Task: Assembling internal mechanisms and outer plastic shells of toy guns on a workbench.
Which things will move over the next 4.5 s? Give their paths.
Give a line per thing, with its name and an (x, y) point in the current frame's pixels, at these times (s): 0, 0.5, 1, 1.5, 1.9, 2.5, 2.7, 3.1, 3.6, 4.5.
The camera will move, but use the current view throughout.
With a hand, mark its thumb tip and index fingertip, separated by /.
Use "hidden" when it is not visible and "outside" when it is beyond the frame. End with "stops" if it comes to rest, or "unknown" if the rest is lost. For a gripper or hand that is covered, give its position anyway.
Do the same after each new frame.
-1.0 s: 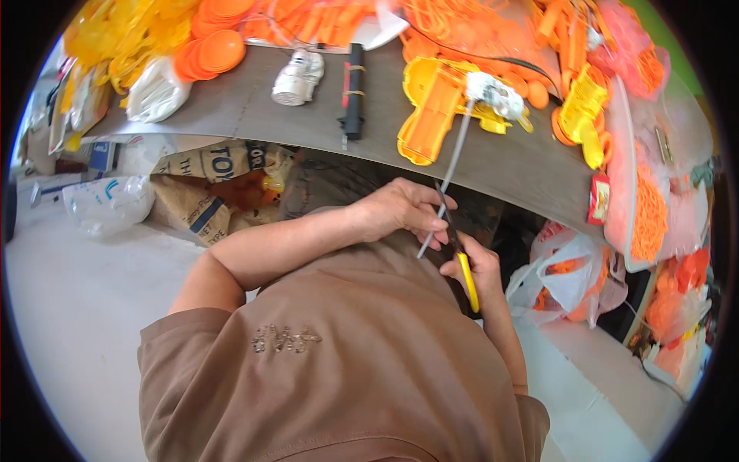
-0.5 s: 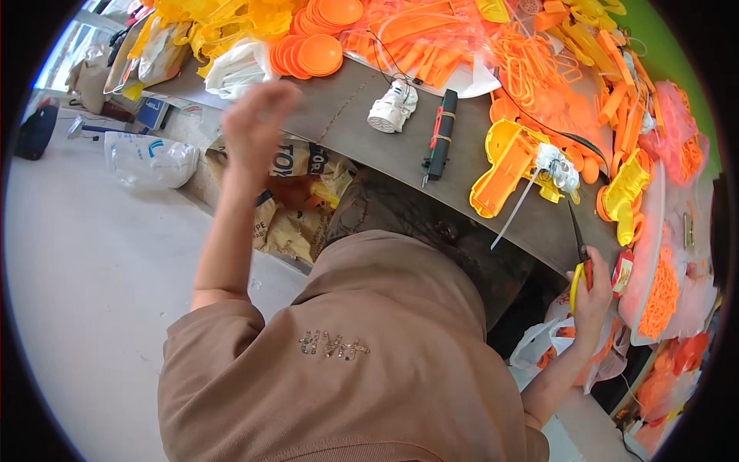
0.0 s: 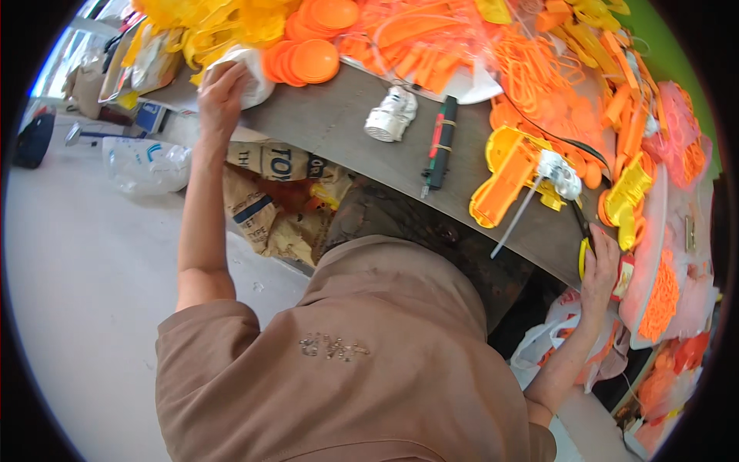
thin translucent plastic tube: (516, 217) (499, 208) (507, 256) (515, 246) (527, 245) (528, 216) (523, 214) (517, 211) stops
translucent round plastic cap: hidden hidden hidden hidden hidden (576, 224) (572, 217) (568, 215) (549, 227) (549, 217)
left hand: (244, 76)/(245, 65) (423, 186)/(448, 172) (515, 254)/(526, 250) (522, 250)/(533, 242) (535, 249)/(547, 239) (557, 227)/(557, 222) (554, 227)/(555, 220) (545, 223)/(546, 214) (532, 226)/(540, 220) (527, 226)/(545, 209)
right hand: (592, 255)/(595, 228) (479, 250)/(476, 249) (535, 263)/(536, 264) (667, 244)/(666, 249) (669, 235)/(668, 245) (595, 235)/(582, 208) (592, 227)/(580, 196) (584, 227)/(575, 193) (539, 243)/(558, 212) (533, 234)/(562, 203)

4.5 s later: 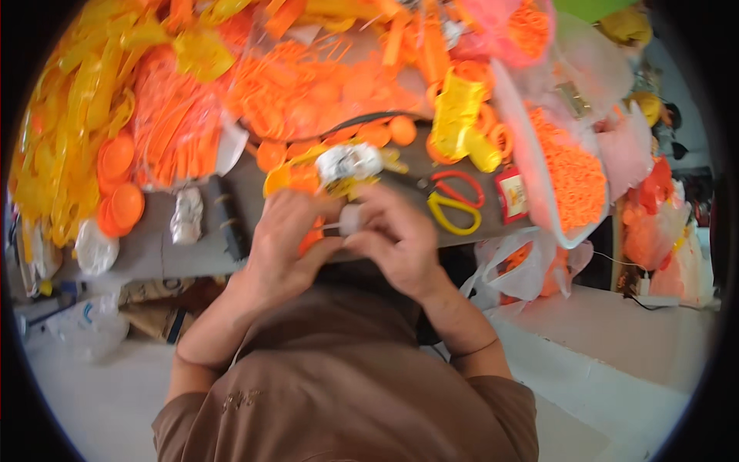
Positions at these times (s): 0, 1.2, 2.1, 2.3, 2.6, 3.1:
thin translucent plastic tube: (330, 228) (379, 204) (378, 213) (372, 218) (364, 224) (366, 214)
translucent round plastic cap: (351, 218) (345, 193) (355, 188) (355, 190) (358, 192) hidden
left hand: (334, 241)/(335, 218) (336, 201)/(347, 180) (351, 208)/(356, 177) (350, 203)/(364, 179) (351, 205)/(367, 187) (349, 197)/(362, 184)
right hand: (347, 243)/(355, 198) (416, 216)/(412, 217) (369, 195)/(363, 205) (394, 191)/(386, 179) (382, 196)/(380, 178) (377, 209)/(365, 186)

